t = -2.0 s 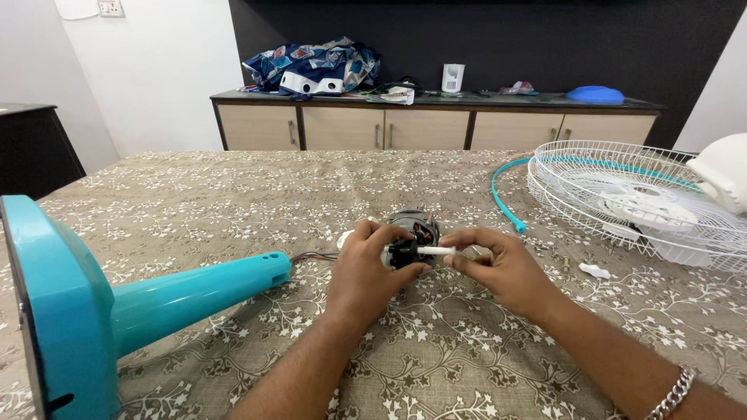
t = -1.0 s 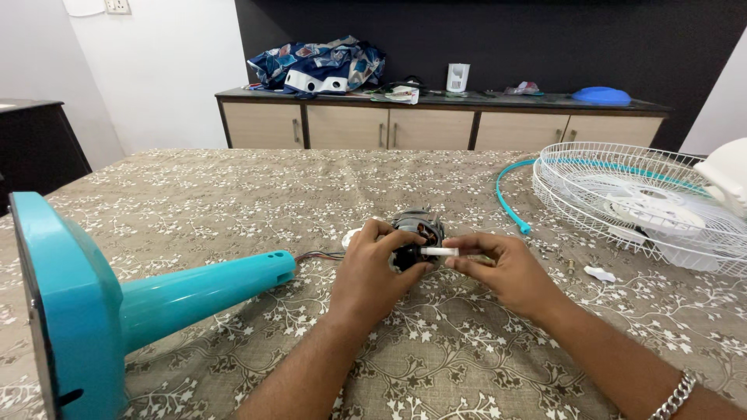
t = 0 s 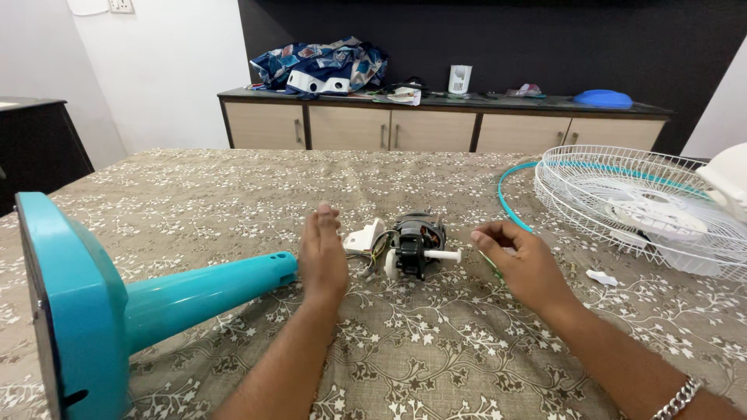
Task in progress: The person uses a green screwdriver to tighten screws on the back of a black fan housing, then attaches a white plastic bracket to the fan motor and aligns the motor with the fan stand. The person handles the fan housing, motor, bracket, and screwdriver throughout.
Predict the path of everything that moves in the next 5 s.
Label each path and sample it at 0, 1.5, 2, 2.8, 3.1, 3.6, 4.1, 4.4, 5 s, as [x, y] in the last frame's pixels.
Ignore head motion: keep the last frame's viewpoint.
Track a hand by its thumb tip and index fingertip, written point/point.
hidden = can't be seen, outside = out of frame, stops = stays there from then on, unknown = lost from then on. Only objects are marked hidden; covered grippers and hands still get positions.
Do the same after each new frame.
teal fan stand: [123, 308] [123, 308] [123, 308] [107, 318] [95, 305] [154, 250] [206, 209] [188, 238] [159, 246]
grey and black fan motor: [417, 243] [412, 250] [427, 253] [439, 255] [439, 250] [443, 248] [450, 242] [444, 250] [439, 257]
white plastic bracket: [363, 238] [363, 238] [371, 234] [387, 221] [393, 212] [401, 203] [416, 190] [401, 210] [394, 219]
green screwdriver: [490, 261] [406, 197] [440, 208] [475, 221] [477, 215] [485, 215] [496, 218] [486, 217] [471, 222]
left hand: [322, 207]/[336, 214] [345, 227]/[327, 222] [346, 228]/[330, 222] [322, 293]/[287, 247] [262, 307]/[271, 250] [302, 276]/[319, 218] [303, 273]/[338, 230] [297, 288]/[326, 245] [384, 273]/[370, 244]
right hand: [476, 240]/[475, 239] [389, 243]/[422, 212] [410, 240]/[427, 217] [436, 242]/[443, 214] [437, 238]/[446, 211] [444, 231]/[455, 212] [457, 223]/[479, 221] [441, 234]/[461, 216] [432, 245]/[441, 215]

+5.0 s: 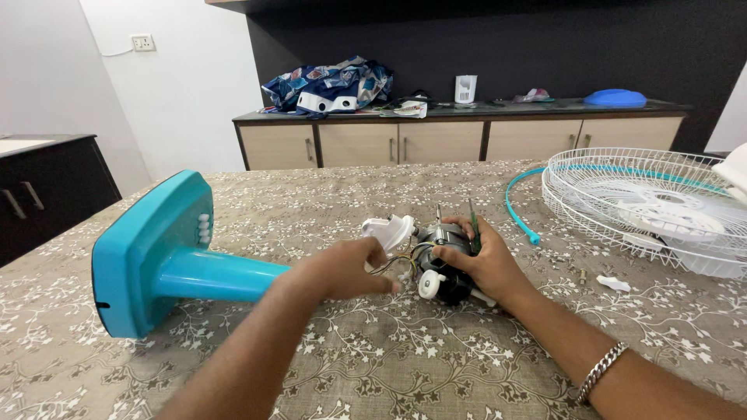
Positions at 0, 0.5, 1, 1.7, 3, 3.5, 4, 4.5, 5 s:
white plastic bracket: [388, 230] [386, 228] [379, 245] [384, 241] [389, 234] [389, 231] [389, 220] [389, 229] [378, 243]
green screwdriver: [475, 228] [468, 225] [450, 225] [475, 228] [477, 228] [474, 229] [475, 230] [469, 230] [462, 227]
left hand: [391, 283]/[377, 255] [380, 260]/[375, 251] [427, 280]/[405, 264] [383, 269]/[379, 235] [402, 239]/[401, 239] [419, 234]/[413, 252] [414, 218]/[406, 237] [411, 260]/[397, 253] [393, 304]/[377, 287]
right hand: [437, 253]/[446, 222] [432, 252]/[439, 222] [421, 251]/[433, 228] [439, 255]/[454, 229] [441, 253]/[463, 239] [440, 253]/[451, 229] [443, 251]/[450, 229] [434, 250]/[448, 228] [428, 250]/[445, 235]

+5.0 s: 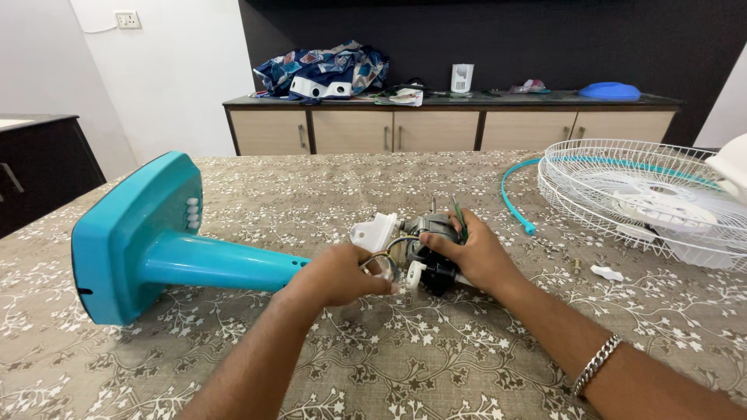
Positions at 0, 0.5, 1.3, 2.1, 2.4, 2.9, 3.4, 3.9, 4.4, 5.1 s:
teal fan stand: [162, 251] [162, 251] [171, 251] [206, 215] [202, 214] [219, 218] [214, 230] stops
white plastic bracket: [373, 231] [372, 240] [366, 244] [375, 232] [370, 241] [374, 247] [374, 244] stops
green screwdriver: [459, 217] [441, 214] [434, 208] [455, 213] [448, 214] [447, 225] [451, 229] [456, 223] stops
left hand: [387, 293]/[371, 276] [350, 257]/[355, 251] [256, 236]/[251, 258] [293, 226]/[309, 222] [297, 232]/[307, 228] [317, 240]/[323, 237] stops
right hand: [424, 239]/[441, 225] [408, 243]/[434, 232] [409, 248]/[431, 200] [429, 250]/[439, 211] [422, 261]/[428, 220] [407, 275]/[427, 213] [408, 275]/[432, 216] [411, 272]/[434, 216] stops

